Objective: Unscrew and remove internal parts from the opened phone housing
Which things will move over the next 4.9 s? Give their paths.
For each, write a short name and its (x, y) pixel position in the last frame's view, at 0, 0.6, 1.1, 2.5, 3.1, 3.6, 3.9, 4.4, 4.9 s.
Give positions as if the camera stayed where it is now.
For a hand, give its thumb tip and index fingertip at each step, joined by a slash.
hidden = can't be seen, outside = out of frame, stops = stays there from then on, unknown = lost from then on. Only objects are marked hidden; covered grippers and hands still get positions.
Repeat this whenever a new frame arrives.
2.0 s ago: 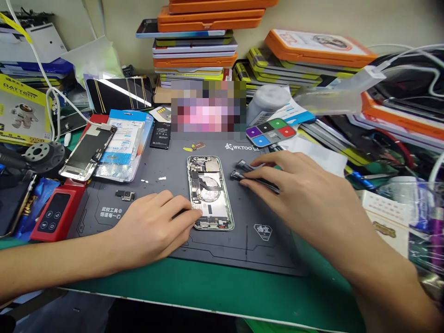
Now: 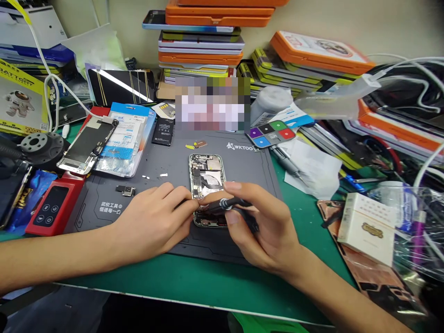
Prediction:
dark gray precision screwdriver: (224, 204) (221, 206) (220, 206) (262, 189) (256, 183) (264, 183) (265, 186) (263, 183) (259, 188)
small silver metal plate: hidden hidden hidden hidden hidden hidden hidden (158, 205) (150, 220)
left hand: (191, 216)/(195, 206) (190, 216)/(196, 204) (190, 217)/(197, 205) (195, 216)/(193, 215) (197, 223)/(198, 221) (203, 233)/(202, 228) (143, 220)/(146, 220) (154, 199)/(159, 196) (146, 217)/(144, 200)
right hand: (223, 213)/(229, 185) (224, 217)/(233, 188) (225, 218)/(233, 189) (257, 193)/(281, 153) (255, 178)/(260, 148) (268, 175)/(273, 142) (271, 178)/(269, 146) (266, 174)/(265, 143) (261, 179)/(260, 148)

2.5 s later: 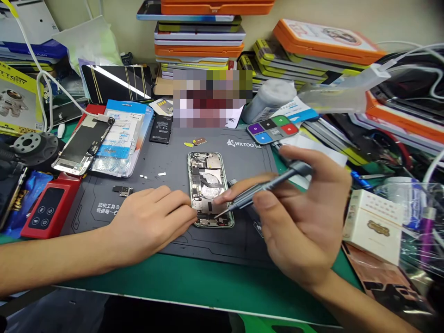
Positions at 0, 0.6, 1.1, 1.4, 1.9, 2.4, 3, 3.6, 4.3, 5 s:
dark gray precision screwdriver: (262, 190) (256, 183) (263, 183) (264, 185) (262, 182) (258, 188) (259, 189) (259, 190) (261, 188) (253, 190)
small silver metal plate: hidden hidden hidden hidden (155, 209) (146, 225) stops
left hand: (194, 217)/(191, 216) (195, 224)/(197, 221) (202, 234)/(201, 229) (140, 221)/(143, 221) (152, 200)/(156, 196) (143, 219)/(141, 201) (135, 182)/(133, 182) (147, 218)/(141, 201) (161, 203)/(156, 200) (139, 191)/(140, 192)
right hand: (257, 193)/(283, 151) (255, 178)/(261, 146) (269, 174)/(274, 139) (272, 178)/(270, 144) (267, 174)/(266, 140) (261, 179)/(261, 146) (265, 181)/(265, 144) (265, 179)/(266, 144) (268, 181)/(266, 144) (261, 180)/(258, 146)

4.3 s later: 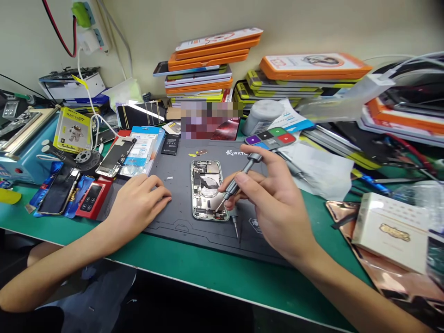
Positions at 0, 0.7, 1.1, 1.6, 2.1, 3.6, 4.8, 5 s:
dark gray precision screwdriver: (237, 181) (234, 183) (235, 181) (220, 192) (211, 193) (204, 196) (208, 196) (208, 196)
left hand: (170, 197)/(167, 196) (154, 188)/(155, 190) (157, 188)/(156, 188) (158, 189)/(159, 188) (183, 204)/(179, 203) (188, 203)/(183, 205) (189, 200)/(190, 200) (193, 202)/(191, 199)
right hand: (236, 174)/(241, 150) (235, 175)/(238, 152) (235, 175)/(241, 150) (215, 202)/(219, 172) (206, 204)/(208, 176) (203, 208)/(197, 179) (215, 210)/(208, 179) (206, 208)/(208, 177)

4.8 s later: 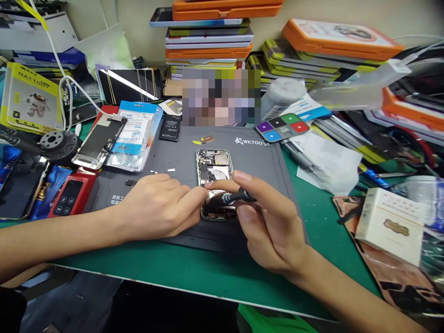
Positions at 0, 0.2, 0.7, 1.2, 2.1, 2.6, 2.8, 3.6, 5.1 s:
dark gray precision screwdriver: (229, 198) (229, 198) (255, 197) (236, 192) (254, 190) (246, 197) (245, 197) (241, 204) (259, 190)
right hand: (231, 212)/(241, 178) (219, 209)/(243, 176) (235, 204)/(295, 167) (228, 202)/(247, 171) (239, 199)/(274, 166) (237, 205)/(256, 176) (234, 207)/(254, 177) (238, 211)/(234, 191) (245, 196)/(270, 169)

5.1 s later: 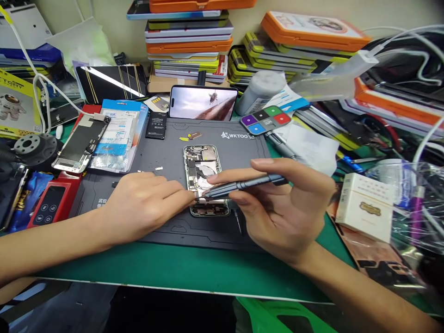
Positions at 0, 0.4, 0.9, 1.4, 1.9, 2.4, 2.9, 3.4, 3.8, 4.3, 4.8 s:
dark gray precision screwdriver: (234, 205) (234, 205) (234, 205) (241, 170) (242, 176) (224, 201) (217, 204) (213, 210) (216, 205) (228, 203) (236, 177)
dark gray precision screwdriver: (239, 186) (267, 143) (237, 170) (230, 182) stops
left hand: (188, 198)/(186, 199) (192, 205)/(187, 206) (186, 202)/(189, 203) (190, 205)/(191, 202) (191, 205)/(184, 204) (188, 205)/(186, 206) (193, 208)/(186, 204) (190, 204)/(179, 206) (193, 206)/(184, 205) (192, 208)/(189, 206) (188, 196)/(185, 196)
right hand: (228, 192)/(247, 164) (257, 150)/(252, 136) (219, 181)/(238, 190) (236, 178)/(242, 184) (235, 186)/(233, 165) (221, 209)/(241, 177) (217, 209)/(225, 184) (223, 217)/(216, 200) (207, 217)/(219, 187) (218, 209)/(249, 182) (225, 185)/(224, 158)

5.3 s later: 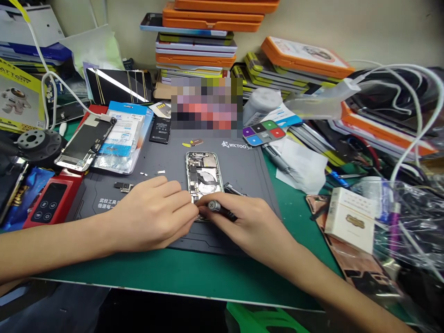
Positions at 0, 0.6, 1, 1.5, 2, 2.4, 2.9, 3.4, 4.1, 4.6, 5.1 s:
dark gray precision screwdriver: (221, 210) (220, 207) (224, 216) (231, 210) (234, 204) (226, 208) (224, 209) (214, 214) (213, 219) stops
left hand: (196, 216)/(191, 212) (197, 216)/(192, 213) (196, 209)/(191, 203) (189, 195)/(185, 194) (192, 199)/(183, 197) (194, 206)/(186, 204) (197, 219)/(189, 217) (191, 213)/(189, 215) stops
right hand: (207, 209)/(198, 209) (204, 207)/(199, 209) (210, 213)/(201, 209) (214, 211)/(207, 210) (210, 203)/(208, 207) (209, 210)/(202, 213) (210, 209)/(203, 211) (221, 208)/(203, 207) (220, 209)/(204, 212) stops

